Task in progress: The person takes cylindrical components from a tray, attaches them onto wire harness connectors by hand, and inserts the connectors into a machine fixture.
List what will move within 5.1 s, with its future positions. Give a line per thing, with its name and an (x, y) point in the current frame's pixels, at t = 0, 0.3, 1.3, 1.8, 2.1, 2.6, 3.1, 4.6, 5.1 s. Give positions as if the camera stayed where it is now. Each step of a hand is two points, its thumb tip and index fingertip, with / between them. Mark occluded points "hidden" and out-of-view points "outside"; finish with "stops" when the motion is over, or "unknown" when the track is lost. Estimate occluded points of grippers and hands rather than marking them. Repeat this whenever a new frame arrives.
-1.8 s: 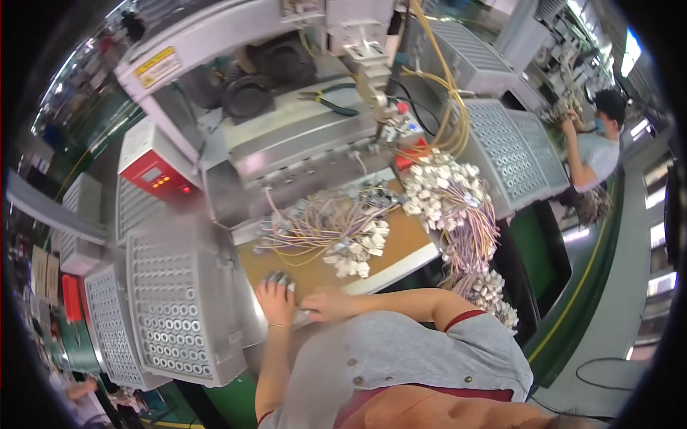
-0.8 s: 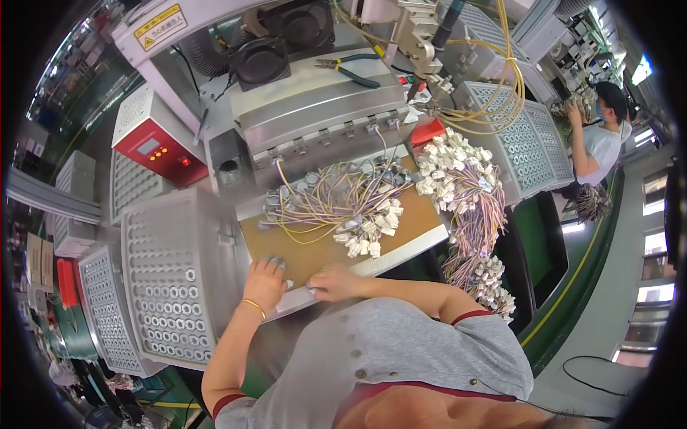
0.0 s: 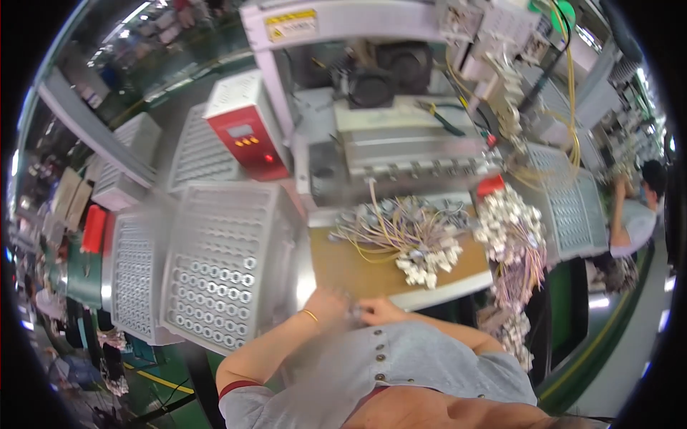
left hand: (338, 312)/(339, 303) (336, 311)/(344, 300) (339, 308)/(341, 300) (342, 311)/(344, 305) (343, 311)/(344, 306) (342, 315)/(343, 307) (343, 312)/(343, 306) (358, 191)/(367, 190) (355, 220)/(348, 221)
right hand: (359, 316)/(357, 312) (354, 324)/(351, 323) (361, 292)/(362, 287) (361, 294)/(361, 288) (361, 295)/(363, 289) (362, 295)/(365, 291) (363, 294)/(367, 291) (492, 156)/(498, 150) (489, 153)/(495, 148)

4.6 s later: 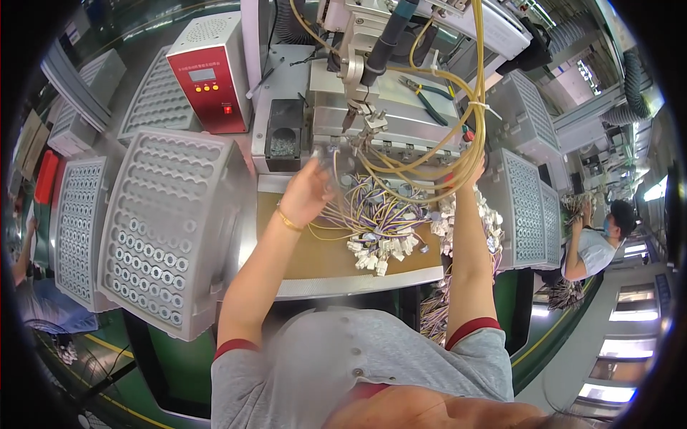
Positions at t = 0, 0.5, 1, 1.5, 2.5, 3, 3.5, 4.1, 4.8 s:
wire harness bundle with grey round ends and white connectors: (376, 218) (376, 218) (364, 206) (353, 223) (206, 394) (195, 382) (196, 367) hidden hidden
tied purple and yellow wire bundle with white connectors: (489, 231) (489, 231) (489, 231) (489, 231) (489, 231) (489, 231) (483, 238) (495, 253) (554, 280)
left hand: (319, 158)/(328, 159) (309, 189)/(302, 189) (360, 213)/(353, 201) (350, 248)/(327, 213) (213, 427)/(184, 380) (188, 378)/(176, 370) (237, 343)/(234, 338) (410, 307)/(414, 296) (394, 312)/(397, 303)
right hand: (465, 150)/(473, 147) (463, 147)/(470, 144) (452, 196)/(456, 195) (418, 227)/(425, 218) (423, 218)/(420, 208) (426, 223)/(425, 216) (492, 248)/(502, 243) (511, 281)/(518, 273) (565, 299)/(571, 285)

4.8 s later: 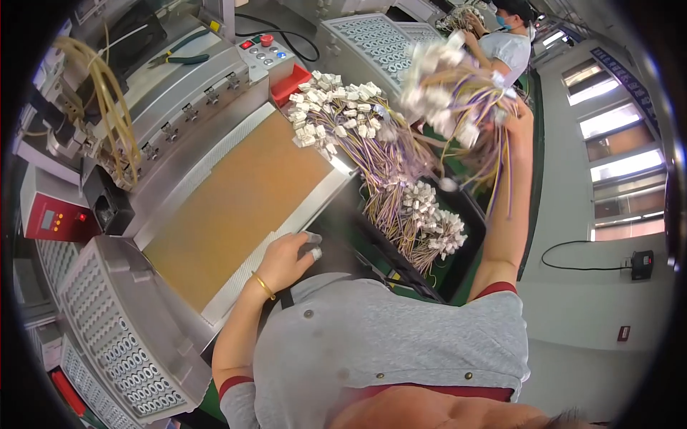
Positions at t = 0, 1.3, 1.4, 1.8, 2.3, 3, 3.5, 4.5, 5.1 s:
tied purple and yellow wire bundle with white connectors: (467, 97) (246, 205) (245, 205) (244, 200) (238, 210) (228, 235) (243, 206) (255, 207) (250, 218)
left hand: (315, 253)/(313, 242) (240, 232)/(232, 233) (237, 232)/(230, 233) (259, 284)/(247, 277) (246, 249)/(216, 235) (209, 268)/(195, 242) (204, 259)/(187, 228) (210, 251)/(193, 238) (225, 225)/(225, 218)
right hand: (495, 107)/(491, 90) (263, 219)/(249, 217) (261, 220)/(248, 219) (255, 208)/(241, 201) (250, 227)/(230, 232) (226, 224)/(209, 215) (247, 216)/(228, 193) (257, 168)/(245, 164) (255, 175)/(242, 174)

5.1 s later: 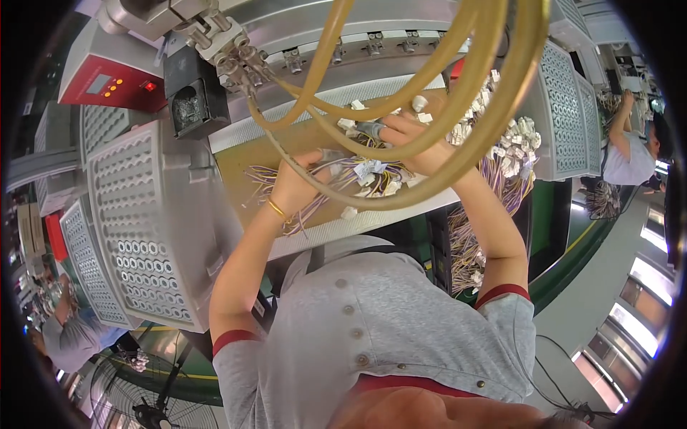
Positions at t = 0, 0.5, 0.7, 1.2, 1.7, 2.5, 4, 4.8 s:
tied purple and yellow wire bundle with white connectors: (354, 175) (351, 170) (350, 173) (348, 169) (347, 170) (347, 166) (325, 177) (309, 183)
left hand: (326, 171)/(329, 162) (335, 174)/(338, 159) (329, 169)/(336, 152) (330, 168)/(340, 154) (333, 167)/(341, 155) (333, 165)/(343, 153) (290, 197)/(272, 160) (238, 208)/(228, 199)
right hand: (394, 147)/(382, 138) (361, 192)/(358, 182) (363, 197)/(362, 187) (345, 186)/(345, 174) (347, 181)/(345, 170) (359, 176)/(358, 168) (362, 179)/(346, 151) (290, 164)/(275, 153)

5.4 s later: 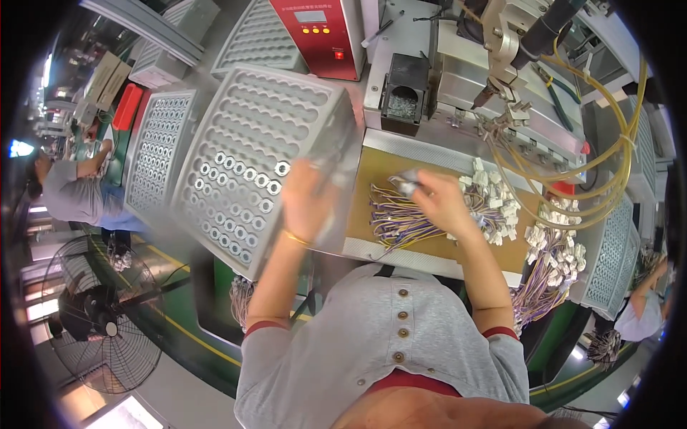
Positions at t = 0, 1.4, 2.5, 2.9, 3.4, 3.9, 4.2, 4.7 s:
small metal cylindrical component: (282, 168) (402, 203) (404, 196) hidden hidden hidden hidden hidden
single wire harness with white connector: hidden (444, 208) (439, 203) (473, 186) (470, 160) (475, 158) stops
left hand: (326, 179)/(325, 170) (398, 209)/(399, 183) (395, 196)/(403, 186) (389, 189)/(399, 164) (358, 178)/(358, 170) (368, 189)/(369, 185) (329, 183)/(322, 176) (236, 161)/(231, 148)
right hand: (413, 194)/(404, 183) (416, 204)/(421, 204) (415, 206)/(413, 204) (453, 169)/(452, 167) (486, 136)/(478, 133) (411, 191)/(409, 183) (429, 208)/(426, 205) (423, 200)/(418, 191)

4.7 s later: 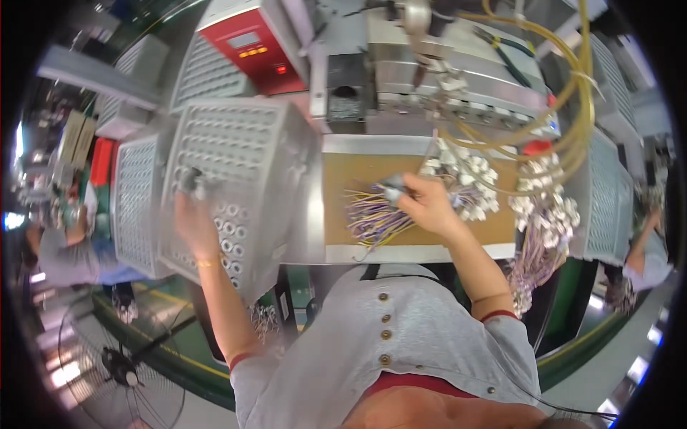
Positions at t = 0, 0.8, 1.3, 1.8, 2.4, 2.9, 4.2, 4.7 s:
single wire harness with white connector: (386, 190) (411, 203) (431, 179) (470, 141) (467, 133) (467, 144) hidden (466, 130)
single wire harness with white connector: hidden hidden hidden hidden hidden hidden (390, 187) (409, 193)
left hand: (211, 191)/(205, 179) (381, 208)/(382, 189) (396, 193)/(401, 171) (384, 190)/(385, 183) (401, 200)/(402, 197) (386, 196)/(385, 195) (203, 199)/(191, 194) (367, 198)/(366, 175)
right hand: (396, 194)/(390, 186) (399, 205)/(403, 204) (417, 183)/(416, 176) (474, 132)/(475, 138) (467, 127)/(467, 135) (465, 142)/(465, 143) (405, 191)/(401, 188) (400, 194)/(400, 190)

